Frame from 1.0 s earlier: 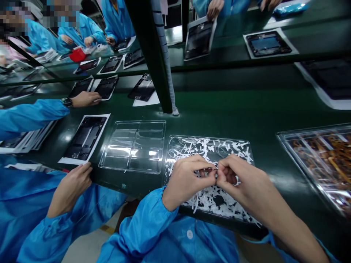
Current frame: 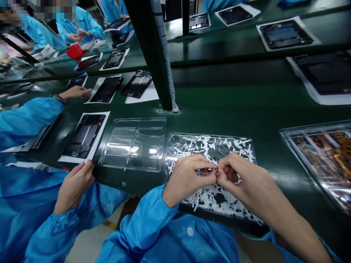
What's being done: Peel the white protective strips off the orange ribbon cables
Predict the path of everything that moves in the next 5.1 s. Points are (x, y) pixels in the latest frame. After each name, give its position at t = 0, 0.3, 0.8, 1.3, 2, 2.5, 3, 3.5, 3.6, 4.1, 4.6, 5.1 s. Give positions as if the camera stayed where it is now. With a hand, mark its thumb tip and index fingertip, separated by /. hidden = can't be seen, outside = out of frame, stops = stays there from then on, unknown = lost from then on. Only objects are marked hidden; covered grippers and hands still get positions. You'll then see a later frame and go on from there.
orange ribbon cable: (217, 170) (217, 172) (217, 167) (214, 160) (148, 144) (118, 148) hidden hidden hidden hidden hidden hidden
left hand: (215, 172)/(222, 174) (214, 173)/(220, 174) (214, 170)/(217, 170) (213, 164)/(215, 176) (130, 140)/(131, 151) (154, 143)/(155, 137) outside outside outside outside outside outside
right hand: (218, 173)/(223, 178) (219, 172)/(221, 176) (225, 171)/(228, 177) (221, 176)/(214, 164) unknown

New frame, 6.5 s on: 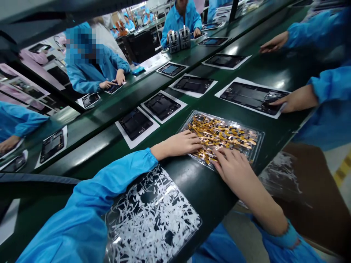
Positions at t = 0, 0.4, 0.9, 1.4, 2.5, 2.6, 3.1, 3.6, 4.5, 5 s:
bunch of orange ribbon cables: hidden hidden (225, 123) (210, 121) (139, 166) (141, 166) hidden hidden hidden (139, 163)
left hand: (198, 151)/(202, 148) (208, 142)/(208, 141) (212, 125)/(214, 125) (177, 128)/(185, 112) (128, 173)/(135, 161) (128, 172)/(134, 162) (161, 157)/(168, 157) (203, 149)/(208, 139) (210, 142)/(206, 136) (211, 158)/(210, 149)
right hand: (216, 159)/(212, 151) (219, 150)/(217, 151) (226, 126)/(228, 132) (211, 125)/(215, 132) (139, 161)/(142, 159) (140, 155)/(143, 154) (200, 156)/(205, 156) (220, 154)/(220, 156) (221, 140)/(219, 142) (213, 136)/(208, 130)

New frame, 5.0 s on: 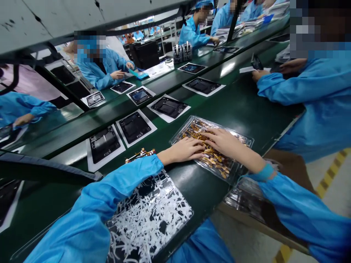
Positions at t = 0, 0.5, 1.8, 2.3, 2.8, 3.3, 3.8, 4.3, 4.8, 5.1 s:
bunch of orange ribbon cables: (140, 154) (140, 154) (140, 154) (140, 154) (140, 154) (137, 161) (137, 163) (140, 165) stops
left hand: (205, 157)/(205, 150) (203, 151)/(199, 137) (138, 131)/(146, 129) (142, 215)/(144, 206) (123, 181)/(128, 170) (131, 171)/(131, 160) (131, 169)/(129, 159) (131, 167)/(133, 161) stops
right hand: (207, 138)/(203, 134) (201, 143)/(199, 135) unknown

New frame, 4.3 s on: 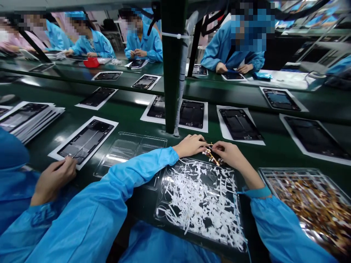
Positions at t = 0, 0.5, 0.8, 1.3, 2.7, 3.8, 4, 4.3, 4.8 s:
orange ribbon cable: hidden hidden hidden hidden (217, 147) (205, 187) (203, 186) (213, 194) (209, 187)
left hand: (206, 149)/(208, 145) (207, 151)/(208, 148) (210, 150)/(210, 147) (208, 151)/(209, 151) (217, 149)/(217, 149) (201, 191)/(204, 185) (201, 185)/(203, 184) (193, 180)/(198, 181) (203, 185)/(205, 180)
right hand: (211, 150)/(211, 146) (212, 151)/(214, 145) (213, 150)/(215, 147) (214, 151)/(214, 148) (217, 149)/(218, 150) (207, 196)/(204, 193) (205, 192)/(201, 188) (219, 192)/(217, 193) (213, 192)/(212, 189)

